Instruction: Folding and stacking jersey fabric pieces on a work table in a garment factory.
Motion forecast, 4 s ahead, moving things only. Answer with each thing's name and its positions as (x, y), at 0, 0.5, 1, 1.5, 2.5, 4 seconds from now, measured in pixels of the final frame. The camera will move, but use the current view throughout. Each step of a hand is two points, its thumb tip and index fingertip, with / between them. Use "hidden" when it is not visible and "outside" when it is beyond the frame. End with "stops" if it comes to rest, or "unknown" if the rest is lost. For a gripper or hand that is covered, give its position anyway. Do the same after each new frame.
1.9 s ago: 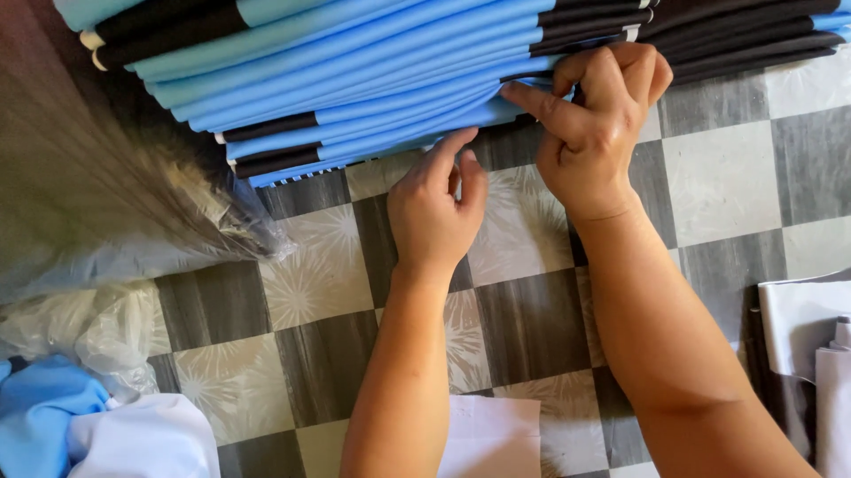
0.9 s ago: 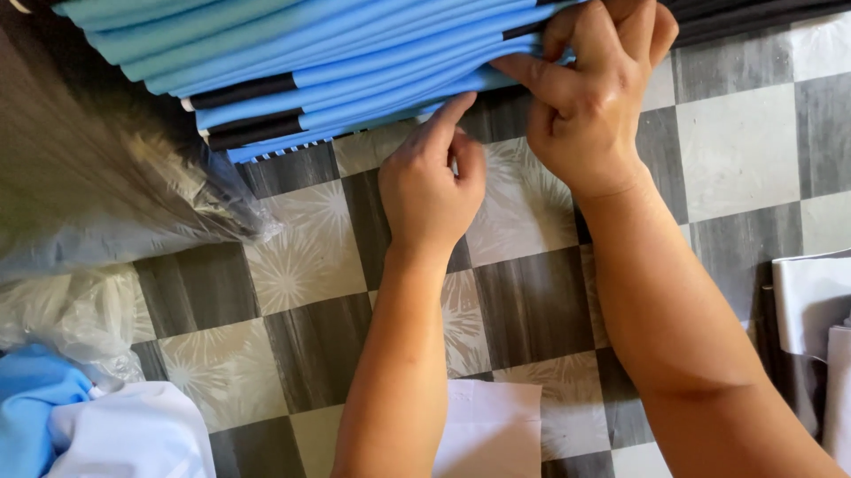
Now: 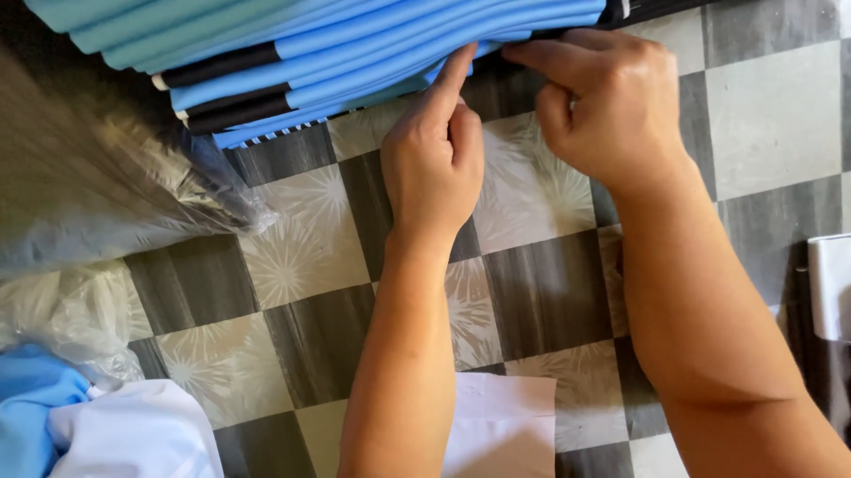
small white fabric scrap: (503, 428) (503, 428) (503, 428) (503, 428) (503, 428) outside
left hand: (452, 107)/(467, 46) (426, 112)/(453, 67) (431, 106)/(453, 52) (469, 114)/(463, 62) (455, 108)/(475, 85) outside
right hand: (557, 84)/(503, 50) (562, 74)/(508, 33) (555, 80)/(499, 28) (555, 71)/(498, 31) (562, 53)/(503, 38) (557, 404)/(539, 381)

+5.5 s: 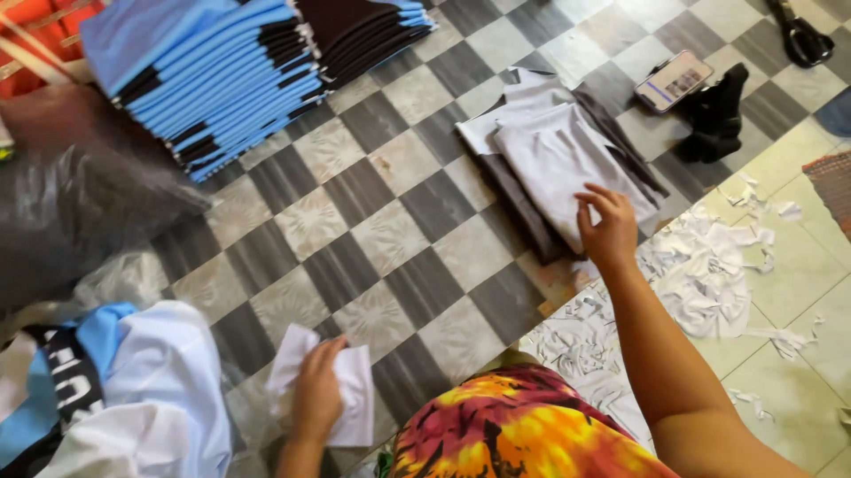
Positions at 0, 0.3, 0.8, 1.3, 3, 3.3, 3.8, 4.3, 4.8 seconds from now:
small white fabric scrap: (322, 388) (243, 404) (257, 401) stops
stack of white and dark brown fabric pieces: (558, 166) (547, 171) (549, 168) (553, 164) (541, 165) (541, 175) (548, 169) (556, 154) (564, 153)
left hand: (325, 375)/(342, 341) (245, 365)/(229, 350) (575, 228)/(570, 208) (511, 195)/(514, 197) (498, 276)/(496, 263) (519, 284)/(508, 257) (499, 241)/(506, 227) (608, 201)/(619, 176) (554, 208)/(537, 176)
right hand: (581, 206)/(576, 197) (611, 171)/(637, 140) (606, 187)/(612, 154) (551, 219)/(534, 206) unknown

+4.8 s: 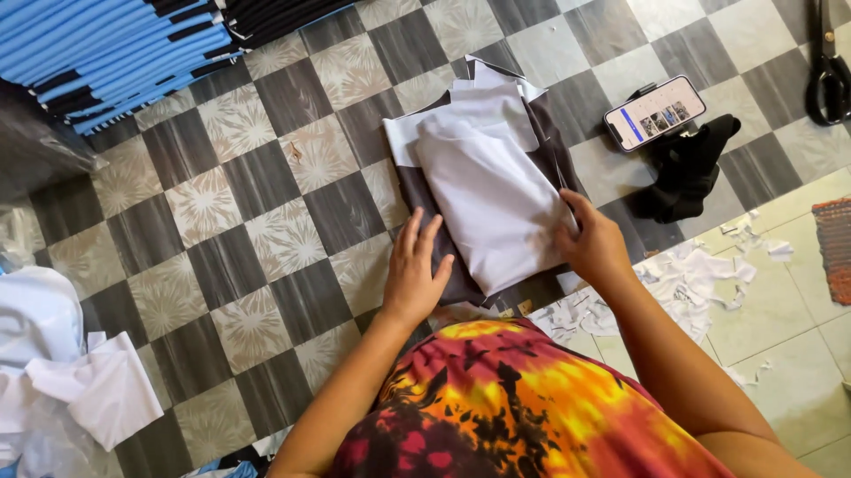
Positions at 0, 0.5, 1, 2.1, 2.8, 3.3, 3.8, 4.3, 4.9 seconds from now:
stack of white and dark brown fabric pieces: (485, 189) (482, 194) (492, 184) (479, 81) (479, 81) (479, 81) (479, 81) (479, 81) (482, 58)
bundle of pale grey folded fabric pieces: hidden hidden hidden outside outside (321, 218) (319, 208) (298, 221) (303, 229)
blue and black lettered jersey sleeve with pale reverse: hidden hidden hidden hidden hidden outside outside outside (310, 98)
left hand: (449, 256)/(437, 216) (462, 247)/(439, 221) (477, 261)/(490, 232) (399, 212)/(405, 196) (392, 196)/(378, 170) unknown
right hand: (559, 233)/(563, 193) (516, 232)/(537, 216) (525, 227)/(540, 219) outside outside (390, 230)/(354, 209) outside outside (431, 183)/(411, 131)

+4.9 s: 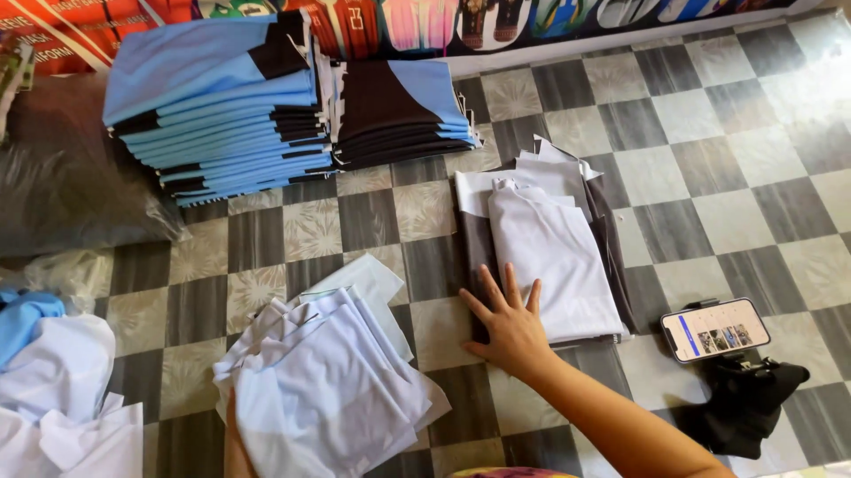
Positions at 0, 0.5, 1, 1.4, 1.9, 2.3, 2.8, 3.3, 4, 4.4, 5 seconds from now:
small white fabric scrap: (96, 445) (96, 445) (96, 445) (96, 445) (96, 445) (96, 445) (96, 445) (135, 450) (199, 457) (170, 454) outside
stack of white and dark brown fabric pieces: (543, 252) (608, 133) (621, 145) stops
bundle of pale grey folded fabric pieces: (336, 351) (337, 349) (333, 350) (319, 396) (354, 370) (340, 372) (421, 324) (398, 334) (467, 292) (496, 291) (496, 291)
blue and black lettered jersey sleeve with pale reverse: (383, 273) (327, 361) (308, 371) (272, 464) (298, 444) (123, 476) outside outside (274, 409) (355, 401) (340, 433)
right hand: (469, 347)/(462, 294) (544, 194)/(535, 169) (533, 186)/(519, 149) (387, 411)/(382, 374) (412, 413)/(422, 381) (309, 424)/(314, 384) (454, 368)/(445, 324) (264, 451)/(267, 401) (492, 386)/(498, 366) (495, 461)/(510, 435) (519, 438)/(526, 428)

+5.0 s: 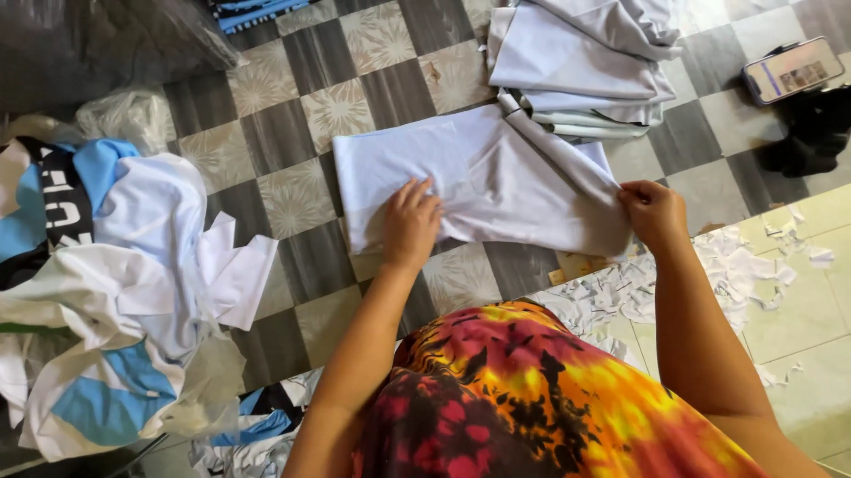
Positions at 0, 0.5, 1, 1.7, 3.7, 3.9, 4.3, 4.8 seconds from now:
blue and black lettered jersey sleeve with pale reverse: (479, 183) (446, 222) (471, 223) (520, 175) (501, 13) (474, 75) (474, 140) (483, 161)
pale grey fabric panel: hidden (645, 199) (736, 166) stops
left hand: (440, 212)/(438, 200) (214, 304)/(203, 313) (371, 219)/(371, 193) (347, 217)/(347, 209) (144, 168)/(149, 152) (249, 223)/(260, 210) (282, 268)/(292, 259) (297, 200)/(315, 186)
right hand: (619, 195)/(622, 187) (673, 180)/(676, 176) (556, 153)/(543, 150) (642, 98)/(638, 90) unknown

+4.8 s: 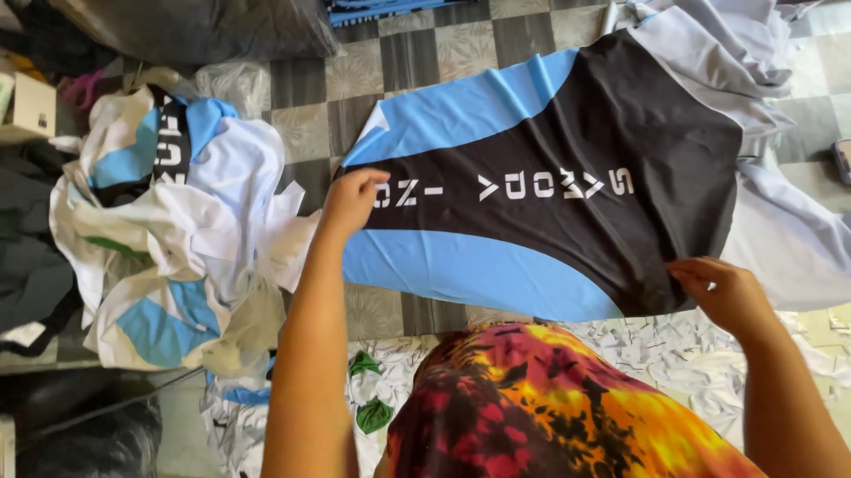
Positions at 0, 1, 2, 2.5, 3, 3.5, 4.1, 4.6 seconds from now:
bundle of pale grey folded fabric pieces: (725, 66) (725, 66) (725, 66) (725, 66) (725, 66) (725, 66) (725, 66) (719, 49)
blue and black lettered jersey sleeve with pale reverse: (545, 186) (519, 200) (571, 189) (580, 161) (587, 128) (536, 218) (522, 243) (507, 245)
left hand: (366, 187)/(384, 178) (300, 217)/(294, 201) (313, 115)/(310, 108) (365, 129)/(360, 130) (306, 119)/(299, 90) (316, 239)/(316, 221) (367, 210)/(373, 190) (367, 222)/(358, 190)
right hand: (681, 280)/(669, 269) (709, 161)/(731, 163) outside unknown

